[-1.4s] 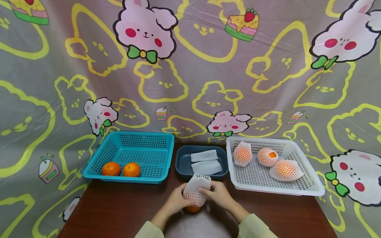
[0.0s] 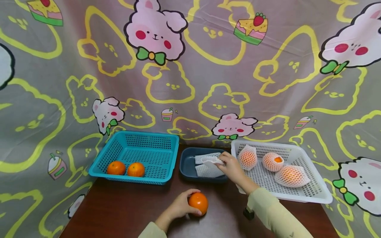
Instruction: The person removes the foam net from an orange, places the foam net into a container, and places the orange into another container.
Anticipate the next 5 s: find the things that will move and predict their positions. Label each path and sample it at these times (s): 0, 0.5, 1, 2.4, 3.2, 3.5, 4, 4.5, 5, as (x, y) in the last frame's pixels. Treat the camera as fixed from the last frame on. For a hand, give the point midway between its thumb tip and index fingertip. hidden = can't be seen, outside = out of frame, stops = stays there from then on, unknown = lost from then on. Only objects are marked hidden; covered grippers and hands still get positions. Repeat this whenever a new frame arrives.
orange: (198, 204) (198, 203) (198, 204) (198, 204) (198, 204) (198, 203) (198, 200) (190, 191) (168, 182)
white foam net: (210, 162) (207, 157) (202, 162) (198, 168) (198, 169) (198, 168) (199, 169) (199, 168) (202, 168)
left hand: (201, 203) (201, 204) (201, 204) (200, 204) (200, 204) (200, 202) (200, 199) (192, 189) (170, 179)
right hand: (215, 164) (212, 157) (206, 161) (200, 171) (206, 173) (206, 173) (208, 169) (206, 163) (199, 161)

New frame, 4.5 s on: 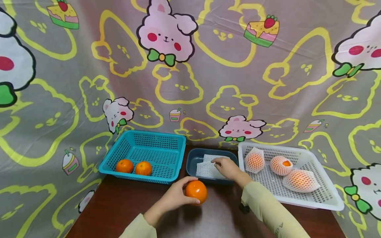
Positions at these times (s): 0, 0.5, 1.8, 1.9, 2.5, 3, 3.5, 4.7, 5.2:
orange: (196, 192) (174, 182) (158, 165) (158, 165) (161, 167) (161, 170) stops
left hand: (198, 190) (176, 178) (160, 161) (161, 162) (163, 166) (164, 169) (162, 169) (163, 166) (165, 163)
right hand: (213, 165) (205, 162) (181, 166) (180, 166) (180, 166) (179, 166) (179, 166) (180, 166) (182, 163)

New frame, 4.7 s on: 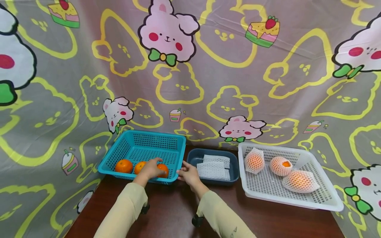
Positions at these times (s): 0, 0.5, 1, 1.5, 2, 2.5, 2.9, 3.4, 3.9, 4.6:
white foam net: (302, 181) (302, 181) (302, 181) (302, 181) (302, 181) (302, 181) (302, 181) (295, 180) (293, 182) (292, 183)
left hand: (163, 166) (165, 163) (170, 160) (190, 161) (210, 166) (225, 170) (233, 174) (243, 180) stops
right hand: (180, 166) (182, 163) (196, 163) (218, 162) (240, 161) (262, 162) (277, 167) (294, 176) (296, 181) (296, 185)

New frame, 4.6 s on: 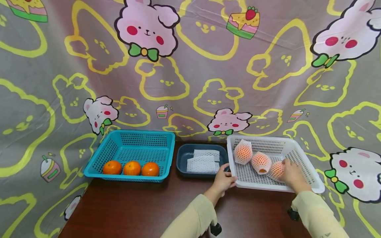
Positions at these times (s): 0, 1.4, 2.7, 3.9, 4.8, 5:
orange: (279, 171) (278, 170) (273, 155) (225, 170) (212, 189) (207, 192)
white foam net: (278, 171) (277, 170) (272, 155) (224, 170) (211, 190) (207, 192)
left hand: (234, 171) (234, 171) (230, 167) (211, 168) (202, 183) (202, 185)
right hand: (282, 172) (280, 170) (273, 155) (224, 168) (209, 189) (206, 192)

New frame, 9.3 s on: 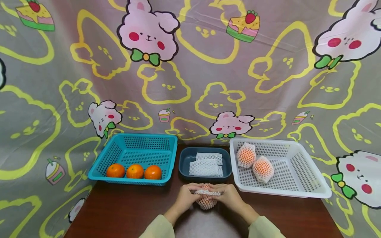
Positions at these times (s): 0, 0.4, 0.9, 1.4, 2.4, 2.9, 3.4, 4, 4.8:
left hand: (205, 193) (201, 191) (202, 189) (204, 191) (203, 188) (204, 193) (200, 189) (202, 189) (200, 186)

